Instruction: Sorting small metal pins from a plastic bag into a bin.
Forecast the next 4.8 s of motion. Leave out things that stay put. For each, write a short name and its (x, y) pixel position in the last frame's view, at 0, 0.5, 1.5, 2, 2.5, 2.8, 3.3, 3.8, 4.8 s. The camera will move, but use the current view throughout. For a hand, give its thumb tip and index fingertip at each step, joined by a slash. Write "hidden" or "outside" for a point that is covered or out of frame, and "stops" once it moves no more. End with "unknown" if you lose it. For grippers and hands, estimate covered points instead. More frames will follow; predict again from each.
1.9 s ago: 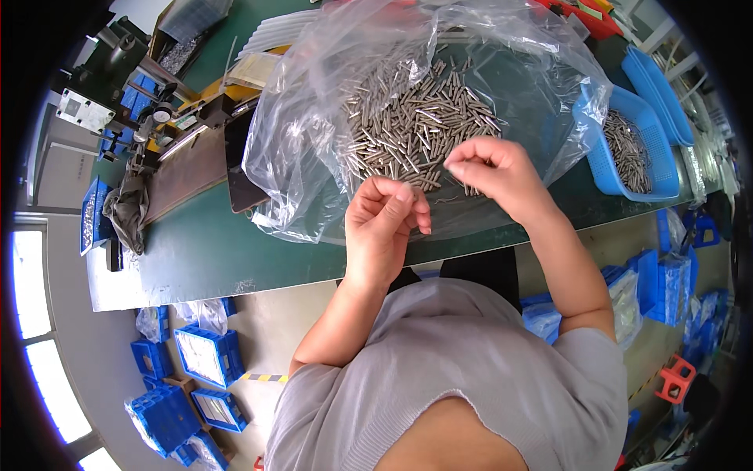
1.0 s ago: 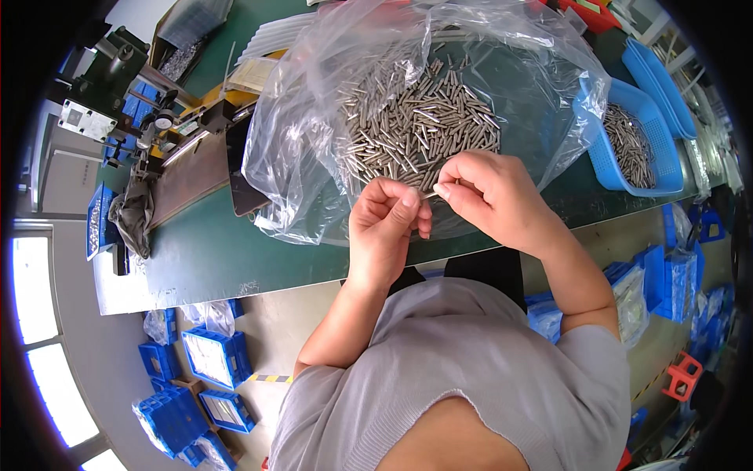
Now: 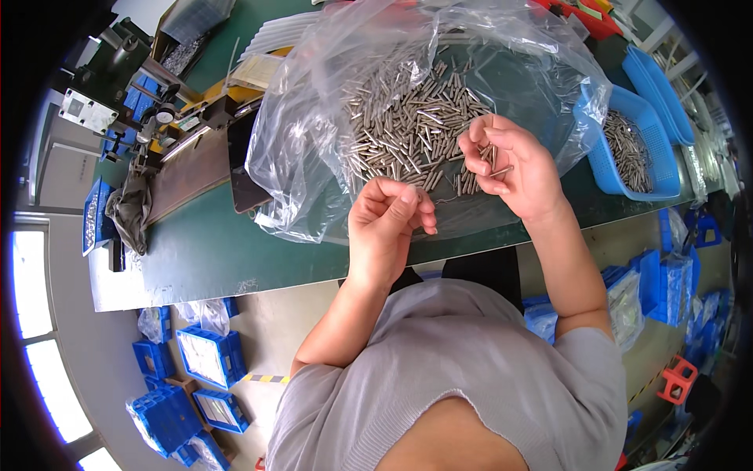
small metal pin: hidden (440, 178) (420, 194) (575, 118) hidden hidden hidden hidden hidden
small metal pin: hidden hidden hidden hidden hidden hidden (474, 179) (433, 197) hidden
right hand: (483, 136)/(479, 140) (450, 185)/(449, 171) (432, 194)/(438, 196) (586, 127)/(590, 126) (583, 138)/(582, 127) (502, 189)/(499, 179) (485, 181)/(489, 175) (449, 193)/(450, 184) (487, 184)/(487, 174)

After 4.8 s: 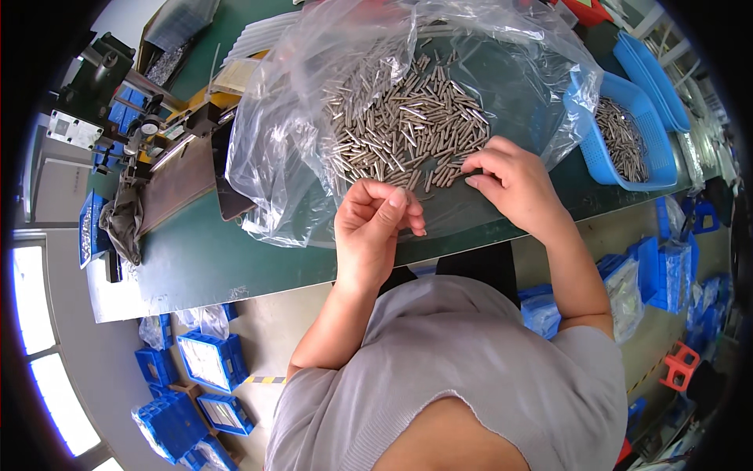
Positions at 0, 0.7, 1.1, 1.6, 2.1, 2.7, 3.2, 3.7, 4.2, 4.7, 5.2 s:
small metal pin: (462, 175) (419, 199) (414, 205) hidden hidden hidden hidden hidden hidden hidden hidden
small metal pin: hidden hidden hidden (425, 196) (432, 179) (411, 190) (403, 193) hidden hidden hidden hidden
right hand: (474, 179)/(474, 169) (436, 192)/(444, 187) (427, 198)/(434, 194) (440, 192)/(438, 185) (433, 173)/(438, 170) (423, 180)/(430, 175) (413, 192)/(420, 190) (495, 123)/(481, 129) (453, 195)/(460, 183) (428, 168)/(428, 177) (423, 183)/(426, 183)

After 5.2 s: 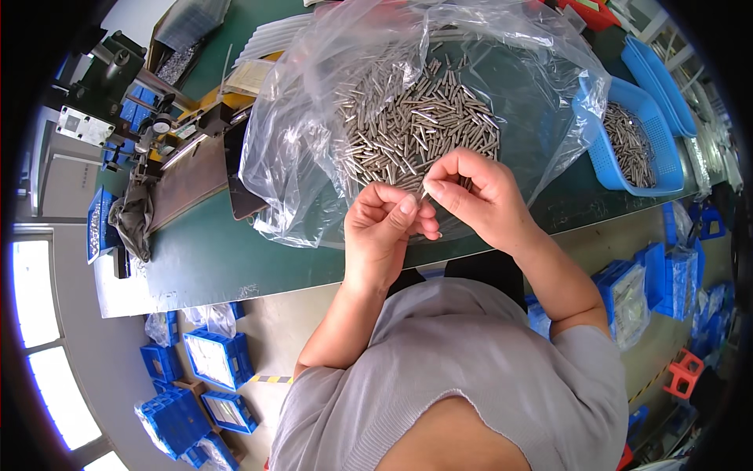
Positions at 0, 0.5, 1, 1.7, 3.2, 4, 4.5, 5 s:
right hand: (435, 186)/(438, 186) (428, 195)/(428, 197) (482, 165)/(475, 161) (455, 184)/(460, 181) (450, 197)/(448, 183) (440, 172)/(438, 177) (448, 147)/(445, 155) (488, 127)/(496, 143)

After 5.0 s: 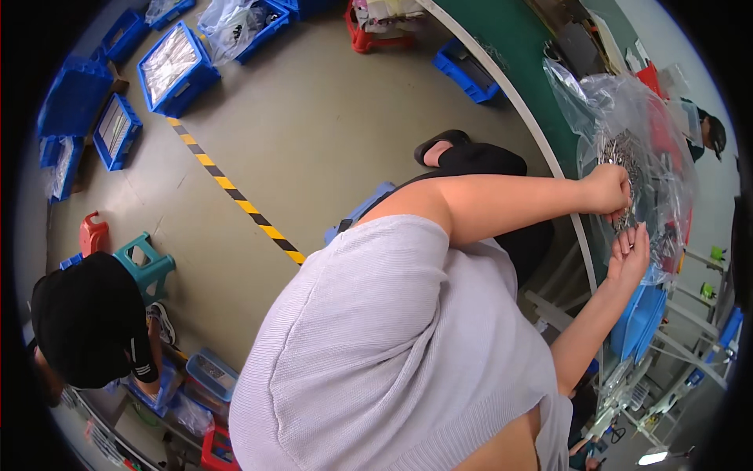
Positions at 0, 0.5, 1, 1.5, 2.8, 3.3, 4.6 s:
left hand: (625, 202)/(619, 202) (625, 197)/(619, 194) (625, 200)/(620, 198) (622, 202)/(616, 198) (619, 207)/(613, 203) (619, 198)/(612, 195) (615, 191)/(611, 189)
right hand: (642, 221)/(635, 228) (662, 298)/(659, 297) (648, 276)/(651, 271) (648, 286)/(652, 286) (627, 277)/(634, 277) (623, 275)/(629, 273) (622, 282)/(627, 281)

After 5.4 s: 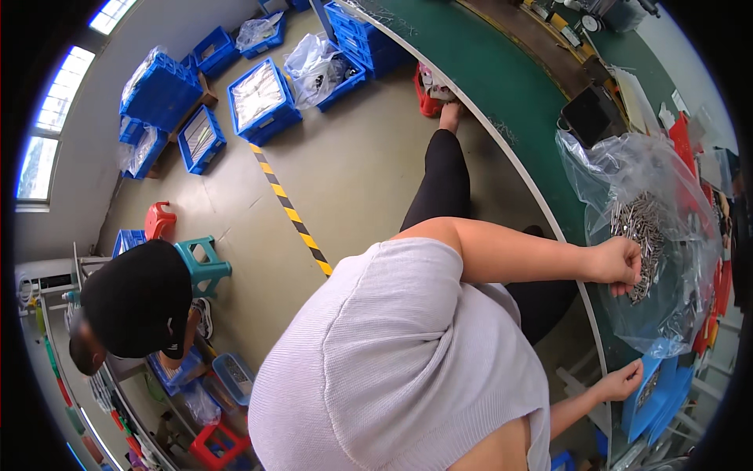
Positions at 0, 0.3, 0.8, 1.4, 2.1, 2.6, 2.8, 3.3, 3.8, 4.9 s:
left hand: (636, 281)/(631, 279) (634, 286)/(629, 283) (635, 284)/(630, 281) (631, 275)/(629, 274) (628, 265)/(629, 266) (629, 270)/(629, 272) (630, 269)/(629, 271) (631, 265)/(631, 271) (631, 263)/(632, 267) (655, 276)/(649, 275)

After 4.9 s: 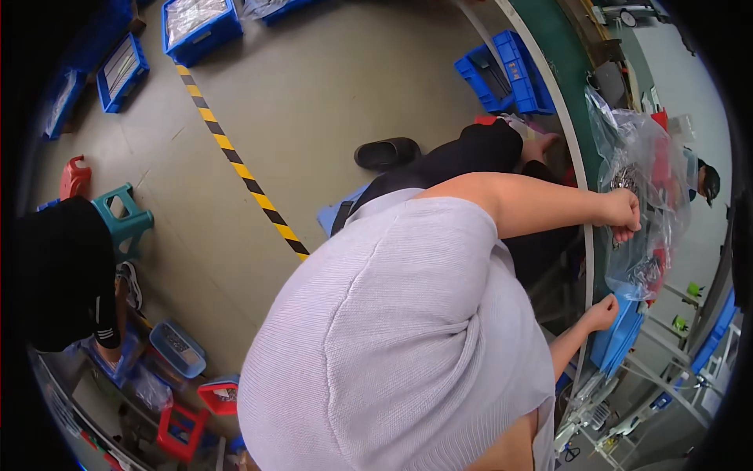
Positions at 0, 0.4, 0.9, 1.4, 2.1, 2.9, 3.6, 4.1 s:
small metal ring gauge: hidden hidden hidden hidden (636, 212) (625, 226) (622, 210) (620, 198)
left hand: (636, 229)/(631, 227) (634, 231)/(629, 228) (623, 222)/(620, 219) (622, 214)/(621, 213) (639, 203)/(638, 209) (631, 221)/(623, 223) (633, 218)/(630, 220) (621, 190)/(620, 192)
right hand: (613, 295)/(612, 296) (610, 294)/(610, 296) (603, 296)/(603, 297) (627, 296)/(631, 298) (606, 232)/(612, 231) (628, 243)/(632, 250) (637, 228)/(635, 233) (646, 229)/(641, 230)

